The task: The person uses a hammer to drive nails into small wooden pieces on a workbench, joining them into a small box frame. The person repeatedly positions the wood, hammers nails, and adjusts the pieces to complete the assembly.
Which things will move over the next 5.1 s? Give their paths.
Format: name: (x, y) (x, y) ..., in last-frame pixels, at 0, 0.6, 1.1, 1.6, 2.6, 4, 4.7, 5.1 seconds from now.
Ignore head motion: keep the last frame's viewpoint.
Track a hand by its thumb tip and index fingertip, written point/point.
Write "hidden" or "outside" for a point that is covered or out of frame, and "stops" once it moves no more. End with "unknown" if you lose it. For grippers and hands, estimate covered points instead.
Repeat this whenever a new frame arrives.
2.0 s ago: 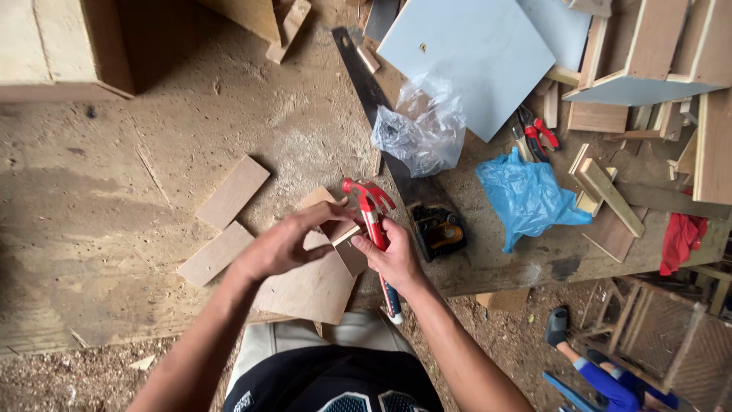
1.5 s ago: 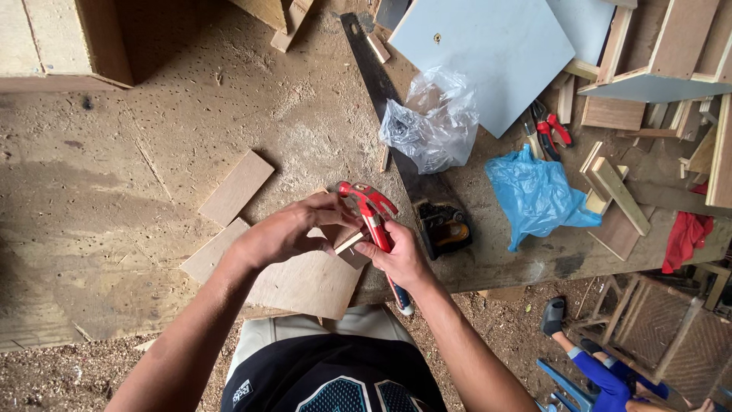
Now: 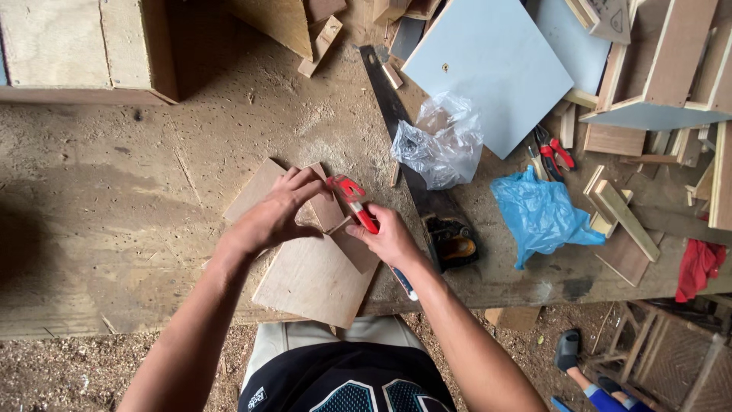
red claw hammer: (367, 222) (414, 224) (386, 224) (389, 222) (382, 215) (392, 251) (399, 257) (380, 256)
small rectangular plywood piece: (353, 244) (392, 246) (368, 249) (371, 246) (369, 242) (365, 235) (362, 231) (358, 233)
small rectangular plywood piece: (324, 204) (340, 185) (339, 235) (339, 226) (335, 221) (330, 214) stops
left hand: (317, 242)/(337, 195) (361, 209)/(370, 199) (348, 248)/(366, 215) (345, 249)/(366, 216) (349, 253)/(364, 214) (344, 239)/(359, 206) stops
right hand: (346, 230)/(360, 227) (392, 229)/(397, 220) (362, 240)/(367, 223) (367, 238)/(371, 217) (358, 227)/(371, 214) (385, 258)/(380, 248) (386, 265)/(380, 257) (371, 272)/(370, 264)

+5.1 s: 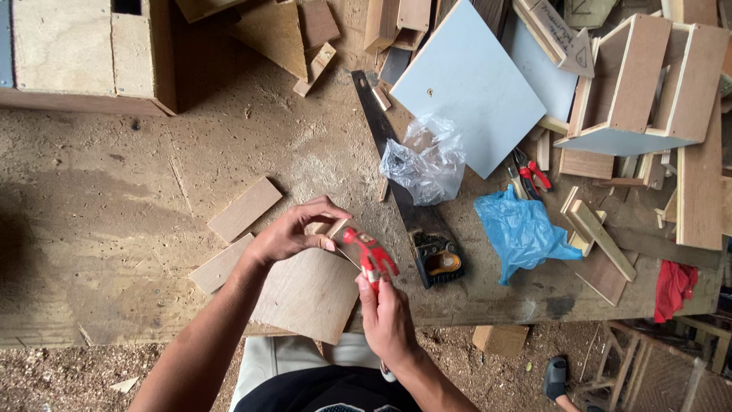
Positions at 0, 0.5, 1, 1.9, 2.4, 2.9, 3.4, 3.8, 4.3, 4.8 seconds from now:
red claw hammer: (373, 269) (374, 266) (368, 272) (370, 275) (371, 275) (363, 272) (390, 269) (383, 277) (385, 262) (380, 271)
left hand: (338, 254)/(353, 220) (336, 252)/(350, 218) (336, 250)/(349, 214) (334, 249)/(345, 213) (334, 247)/(346, 213) (337, 248)/(348, 211) (334, 245)/(345, 212) stops
right hand: (365, 284)/(363, 277) (367, 282)/(367, 273) (357, 283)/(360, 267) (360, 285)/(353, 281) (358, 280)/(352, 289) (354, 279)/(349, 291) (376, 283)/(377, 266) (368, 276)/(368, 262) (372, 269)/(374, 252) (366, 282)/(366, 271)

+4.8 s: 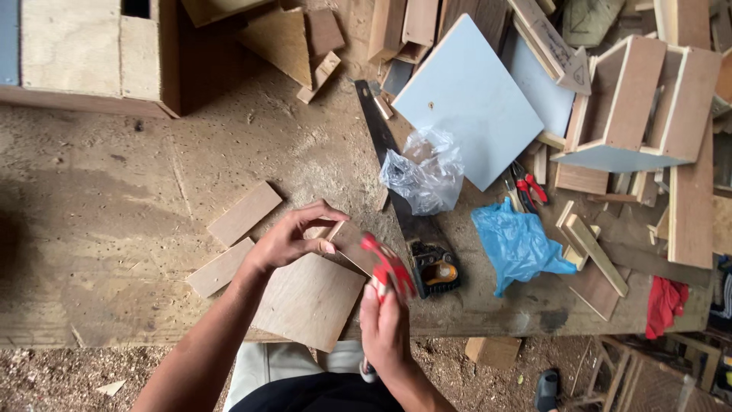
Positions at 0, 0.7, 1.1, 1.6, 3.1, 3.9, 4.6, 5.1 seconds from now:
red claw hammer: (382, 280) (377, 291) (367, 277) (384, 272) (368, 282) (378, 276) (374, 262) (370, 266)
right hand: (368, 291)/(368, 280) (366, 288)/(355, 296) (357, 287)/(352, 296) (374, 276)/(372, 261) (358, 289)/(351, 306) (366, 284)/(362, 275) (375, 281)/(376, 270) (363, 278)/(363, 263)

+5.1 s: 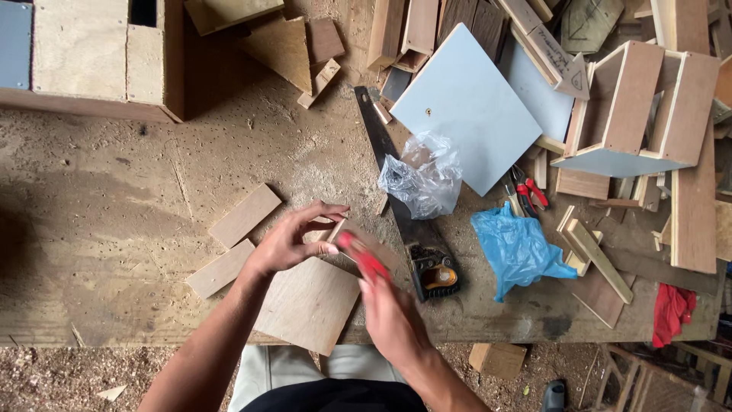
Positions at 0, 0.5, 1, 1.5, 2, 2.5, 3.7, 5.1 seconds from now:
red claw hammer: (368, 265) (391, 276) (384, 256) (364, 253) (364, 277) (373, 293) (386, 278) (386, 258)
right hand: (362, 278)/(362, 263) (374, 279)/(378, 255) (376, 272)/(379, 244) (361, 277)/(365, 258) (359, 292)/(363, 271) (359, 289)/(356, 277) (377, 283)/(363, 283) (380, 276)/(381, 254)

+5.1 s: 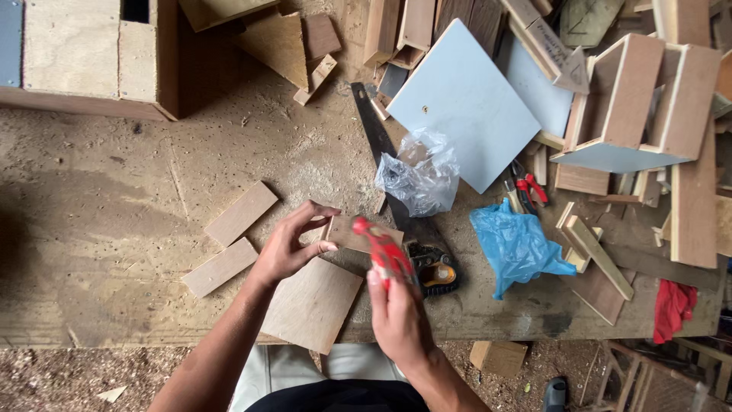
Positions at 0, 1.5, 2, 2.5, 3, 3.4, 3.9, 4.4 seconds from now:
red claw hammer: (384, 261) (372, 266) (372, 266) (367, 266) (374, 270) (391, 268) (402, 262) (385, 258)
right hand: (379, 279)/(380, 257) (361, 278)/(362, 261) (366, 280)/(365, 265) (363, 283)/(366, 277) (368, 281)/(357, 294) (383, 271)/(376, 291) (387, 269)/(384, 260) (370, 267)/(373, 237)

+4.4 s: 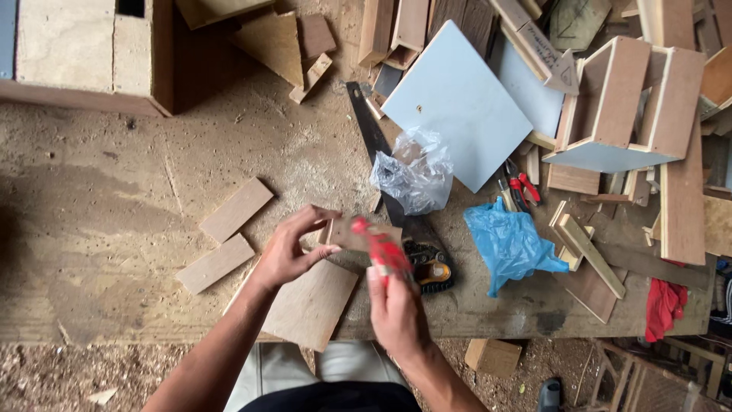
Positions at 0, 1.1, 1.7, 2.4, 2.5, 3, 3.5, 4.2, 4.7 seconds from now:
red claw hammer: (385, 256) (395, 253) (380, 253) (357, 255) (370, 250) (400, 245) (401, 242) (370, 241) (354, 242)
small rectangular plywood piece: (361, 236) (361, 228) (358, 235) (362, 235) (361, 236) (361, 243) (384, 248) (362, 252) (340, 249)
small rectangular plywood piece: (317, 235) (317, 229) (312, 235) (314, 233) (314, 234) (323, 235) (358, 247) (345, 251) (314, 248)
left hand: (342, 251)/(339, 211) (342, 250)/(338, 213) (338, 255)/(333, 215) (336, 252)/(334, 213) (336, 251)/(332, 213) (342, 260)/(337, 219) (370, 264)/(372, 235) (358, 273)/(356, 238) (334, 270)/(325, 232)
right hand: (371, 265)/(373, 235) (381, 265)/(378, 252) (369, 269)/(367, 259) (357, 268)/(362, 264) (368, 266)/(367, 255) (384, 241)/(385, 248) (372, 262)/(378, 229) (352, 267)/(355, 230) (334, 266)/(335, 235)

